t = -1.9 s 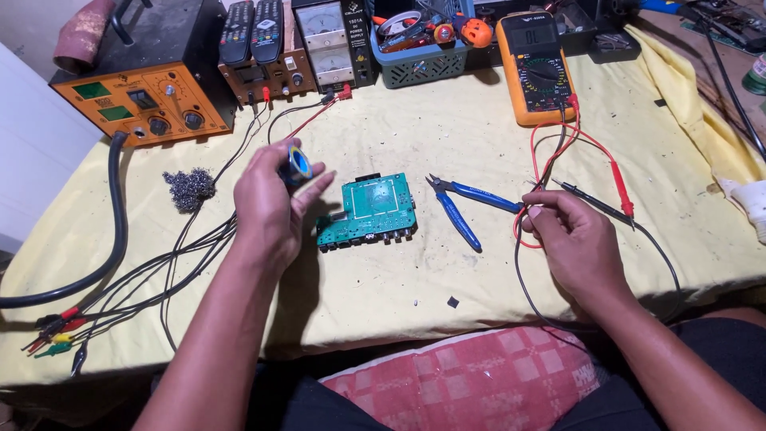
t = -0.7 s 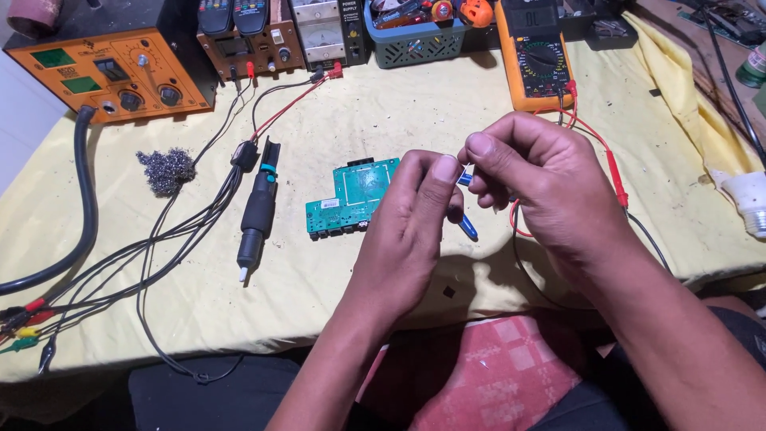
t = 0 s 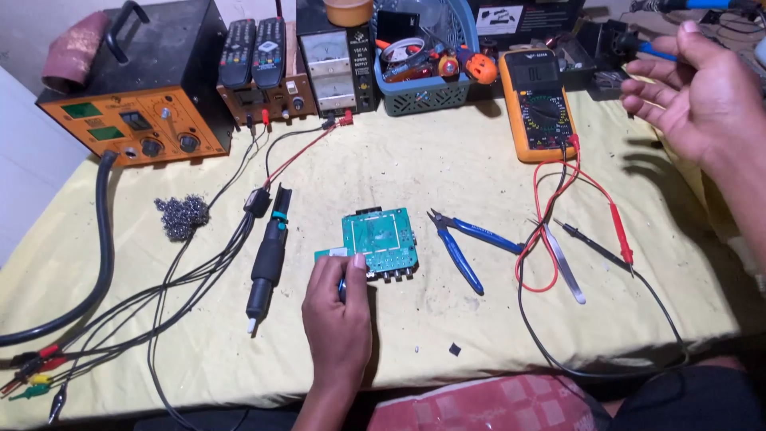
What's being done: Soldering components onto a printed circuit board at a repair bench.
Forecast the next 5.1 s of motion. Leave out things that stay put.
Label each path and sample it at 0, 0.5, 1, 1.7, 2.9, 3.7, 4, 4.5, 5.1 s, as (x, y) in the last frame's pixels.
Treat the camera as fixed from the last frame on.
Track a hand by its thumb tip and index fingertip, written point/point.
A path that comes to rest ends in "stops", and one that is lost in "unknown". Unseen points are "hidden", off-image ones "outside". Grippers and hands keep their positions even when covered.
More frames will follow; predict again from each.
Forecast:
blue solder wire spool: (342, 289) (356, 288) (357, 285) (349, 284) (351, 291) (381, 295) stops
blue and black soldering iron: (709, 4) (698, 1) (696, 2) (686, 125) (556, 281) (539, 307) (532, 307) stops
left hand: (357, 260)/(365, 280) (372, 258)/(378, 281) (372, 259)/(379, 277) (374, 262)/(375, 279) (381, 273)/(381, 283) (398, 281)/(394, 304) stops
right hand: (684, 26)/(653, 48) outside/(687, 9) (704, 9)/(694, 6) (693, 101)/(695, 119) (553, 268)/(533, 244) (509, 287)/(495, 277) (502, 289)/(491, 276) stops

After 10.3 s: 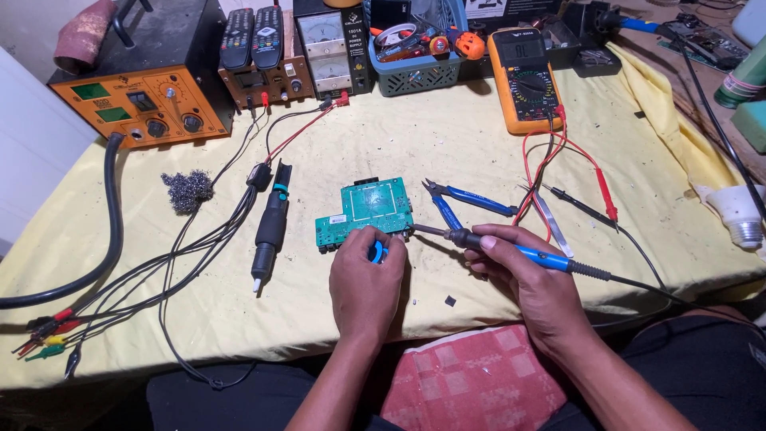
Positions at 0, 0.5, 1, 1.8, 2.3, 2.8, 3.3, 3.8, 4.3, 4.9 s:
blue solder wire spool: (376, 251) (377, 251) (359, 249) (356, 249) (354, 249) (353, 251) (356, 248) (366, 245) stops
left hand: (395, 237)/(389, 260) (395, 237)/(389, 259) (373, 233)/(376, 244) (373, 227)/(381, 235) (374, 227)/(375, 242) (372, 227)/(374, 243) (374, 226)/(376, 247) (385, 228)/(382, 251) stops
right hand: (485, 241)/(474, 230) (484, 241)/(474, 230) (483, 242)/(474, 228) (499, 237)/(486, 225) (499, 239)/(486, 225) (509, 233)/(488, 223) (509, 232)/(493, 216) (490, 238)/(475, 223) stops

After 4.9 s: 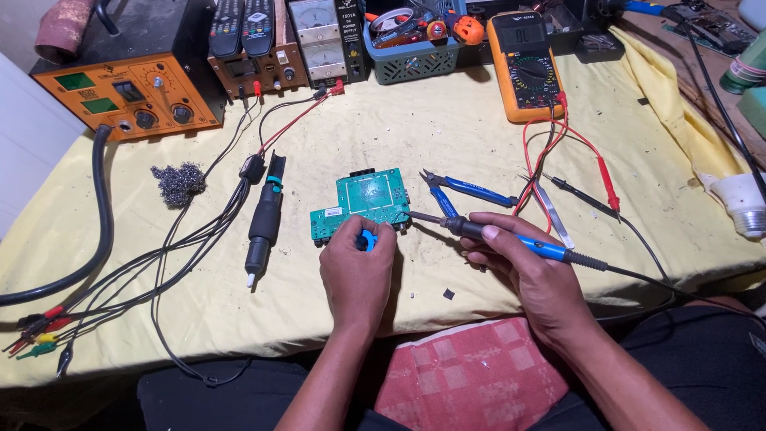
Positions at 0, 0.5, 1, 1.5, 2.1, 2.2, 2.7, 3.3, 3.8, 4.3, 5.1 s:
blue solder wire spool: (365, 241) (368, 239) (369, 238) (354, 240) (352, 239) (356, 240) (358, 242) (361, 241) (364, 239) (348, 239) (355, 241)
left hand: (382, 226)/(380, 249) (383, 226)/(379, 248) (384, 223)/(381, 246) (370, 222)/(372, 237) (371, 223)/(369, 244) (371, 228)/(368, 248) (374, 233)/(369, 249) (376, 233)/(372, 249) (379, 232)/(374, 247) (363, 223)/(363, 242) (373, 233)/(368, 250)
right hand: (487, 230)/(470, 217) (485, 231)/(470, 217) (486, 231)/(470, 216) (486, 232)/(472, 216) (482, 229)/(466, 213) (481, 230)/(466, 214) (476, 232)/(460, 217) (472, 233)/(455, 218) (471, 233)/(456, 217) (472, 233)/(456, 219) (481, 233)/(465, 218)

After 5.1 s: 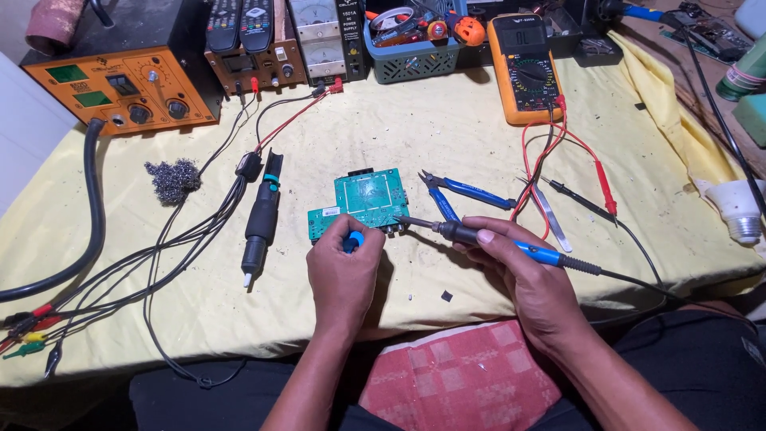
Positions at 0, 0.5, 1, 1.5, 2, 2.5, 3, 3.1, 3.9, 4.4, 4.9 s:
blue solder wire spool: (353, 242) (359, 242) (362, 243) (357, 242) (341, 237) (355, 240) (360, 238) (361, 238) (322, 237) stops
left hand: (372, 234)/(367, 251) (379, 234)/(372, 252) (380, 236)/(372, 253) (373, 232)/(374, 249) (361, 227)/(362, 235) (375, 237)/(371, 251) (378, 236)/(372, 250) (379, 236)/(372, 250) (343, 217)/(335, 219) (349, 224)/(348, 229) (344, 224)/(349, 229)

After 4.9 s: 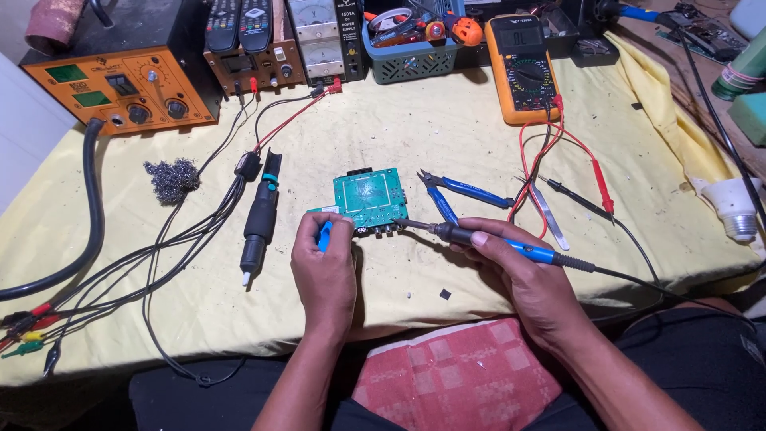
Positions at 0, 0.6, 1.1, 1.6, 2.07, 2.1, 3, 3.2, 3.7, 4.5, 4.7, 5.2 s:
blue solder wire spool: (324, 236) (336, 236) (341, 236) (341, 236) (344, 236) (344, 236) (346, 236) (334, 237) (332, 233) (323, 234) (325, 234) (341, 234)
blue and black soldering iron: (498, 244) (489, 246) (482, 246) stops
left hand: (342, 221)/(348, 227) (355, 229)/(351, 239) (360, 230)/(353, 241) (359, 230)/(353, 240) (362, 230)/(356, 243) (362, 230)/(356, 243) (363, 230)/(359, 242) (351, 218)/(353, 233) (354, 215)/(351, 221) (342, 214)/(343, 224) (349, 216)/(347, 228) (358, 225)/(356, 237)
right hand: (476, 240)/(461, 221) (466, 239)/(450, 224) (461, 239)/(446, 225) (460, 239)/(445, 225) (461, 240)/(445, 226) (460, 240)/(445, 226) (460, 240)/(446, 224) (459, 240)/(444, 225) (459, 240)/(445, 226) (459, 243)/(442, 229) (460, 242)/(444, 228) (459, 238)/(444, 222)

